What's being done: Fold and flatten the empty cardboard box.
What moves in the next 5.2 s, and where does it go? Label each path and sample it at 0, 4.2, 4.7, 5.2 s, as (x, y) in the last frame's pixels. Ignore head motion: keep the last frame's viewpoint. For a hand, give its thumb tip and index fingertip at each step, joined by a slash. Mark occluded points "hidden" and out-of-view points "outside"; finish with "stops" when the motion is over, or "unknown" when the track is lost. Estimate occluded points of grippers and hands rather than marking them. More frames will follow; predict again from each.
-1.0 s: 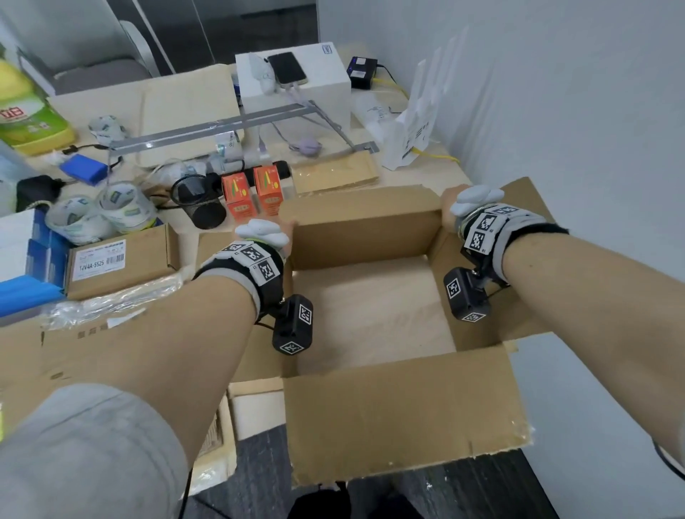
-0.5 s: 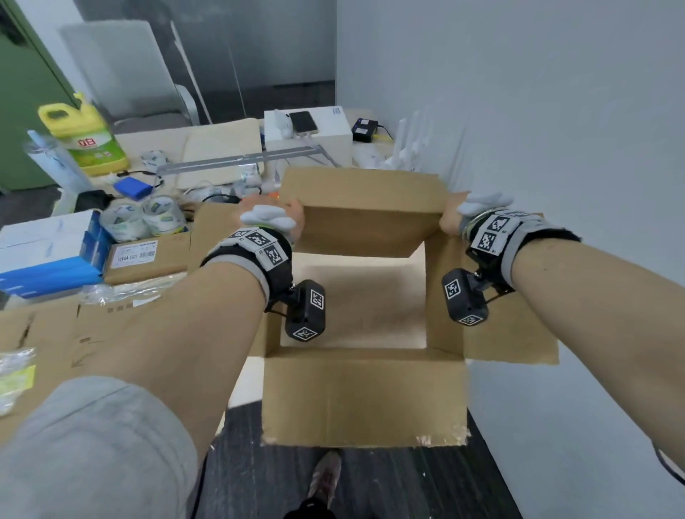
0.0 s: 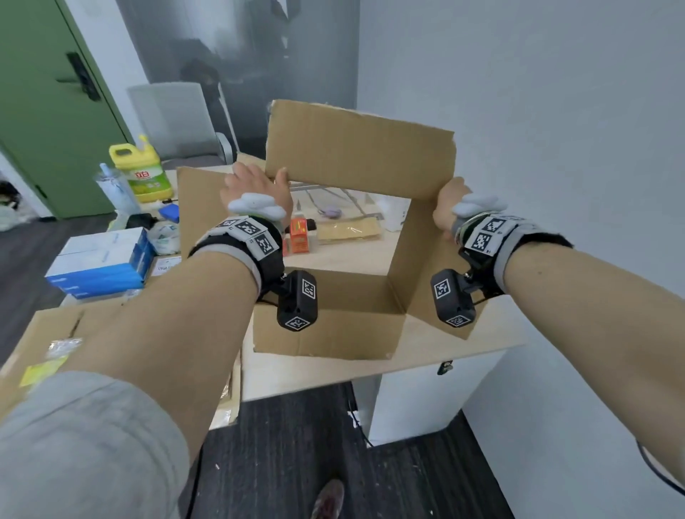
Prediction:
brown cardboard box with white shipping labels: (348, 230) (355, 302) stops
left hand: (282, 169)/(250, 180) (179, 337)/(166, 319) (194, 305)/(168, 304) (196, 291)/(169, 295)
right hand: (442, 204)/(451, 186) (213, 322)/(215, 318) (246, 292)/(243, 285) (255, 266)/(254, 263)

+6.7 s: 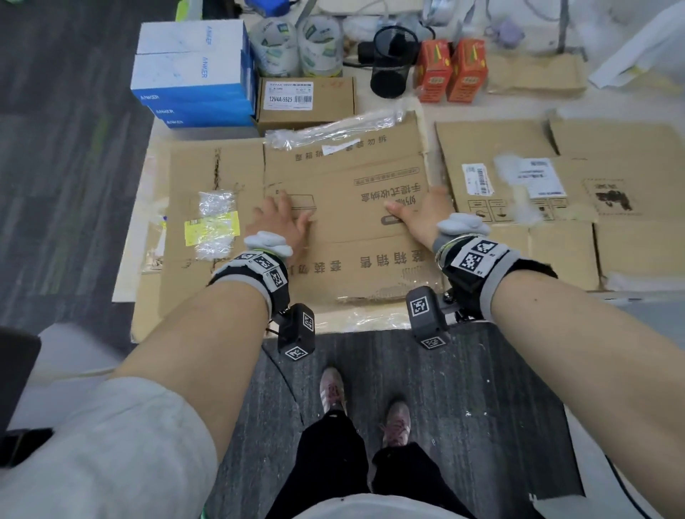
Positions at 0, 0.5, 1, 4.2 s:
flattened cardboard stack with yellow sticker: (294, 225) (371, 222) (362, 219) (581, 204)
right hand: (386, 203)/(428, 200) (475, 208)/(515, 208) (485, 203)/(517, 186) (615, 262)/(647, 278)

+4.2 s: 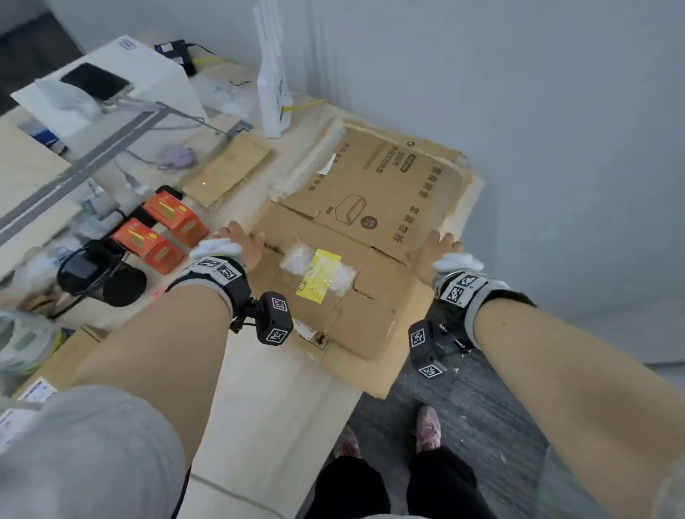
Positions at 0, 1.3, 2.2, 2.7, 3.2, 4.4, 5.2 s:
flattened cardboard stack with yellow sticker: (353, 241) (360, 244) (334, 237) (347, 236) (358, 229) (369, 224) (373, 227)
left hand: (260, 234)/(235, 236) (287, 228)/(251, 233) (249, 218)/(220, 211) (264, 219)/(241, 213) (277, 221)/(244, 224) (306, 224)/(267, 221) (294, 228)/(263, 232)
right hand: (410, 251)/(433, 239) (426, 255)/(462, 247) (394, 247)/(420, 241) (407, 252)/(447, 246) (427, 248)/(465, 256) (440, 240)/(472, 247) (442, 228)/(472, 224)

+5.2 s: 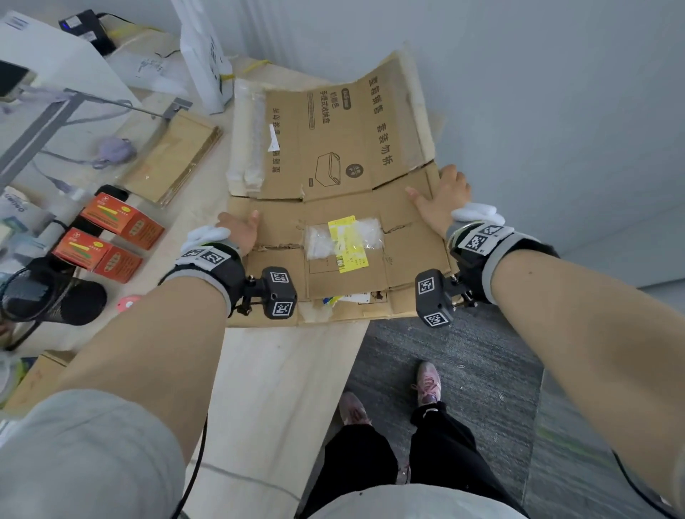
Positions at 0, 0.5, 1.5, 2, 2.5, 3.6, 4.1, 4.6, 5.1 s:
flattened cardboard stack with yellow sticker: (337, 198) (336, 206) (328, 169) (327, 207) (325, 188) (344, 120) (342, 204) (341, 188) (347, 193)
left hand: (253, 212)/(221, 221) (330, 328)/(327, 253) (252, 215)/(282, 171) (277, 296)/(282, 254) (318, 295)/(285, 233) (232, 183)/(253, 137) (257, 303)/(276, 253) (264, 185)/(252, 176) (273, 167)/(228, 173)
right hand: (409, 189)/(441, 180) (400, 271)/(407, 229) (413, 206)/(380, 172) (384, 318)/(378, 242) (393, 262)/(365, 218) (413, 151)/(370, 124) (364, 288)/(350, 236) (403, 186)/(414, 169) (401, 159)/(436, 153)

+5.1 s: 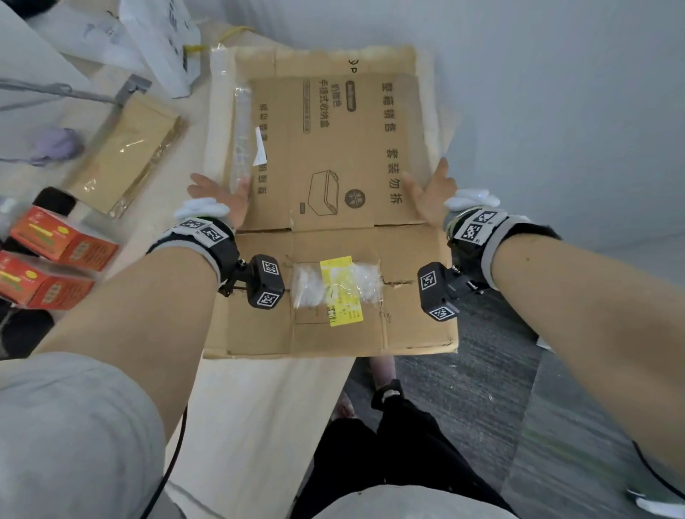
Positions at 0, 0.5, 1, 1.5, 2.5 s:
flattened cardboard stack with yellow sticker: (334, 209) (353, 227) (369, 262) (510, 317) (460, 313)
left hand: (244, 174)/(191, 179) (282, 197)/(227, 199) (279, 229)/(235, 187) (440, 263)/(415, 219) (426, 298)/(423, 271)
right hand: (399, 172)/(443, 161) (428, 194)/(480, 188) (449, 240)/(497, 201) (597, 339)/(652, 298) (494, 328)/(517, 312)

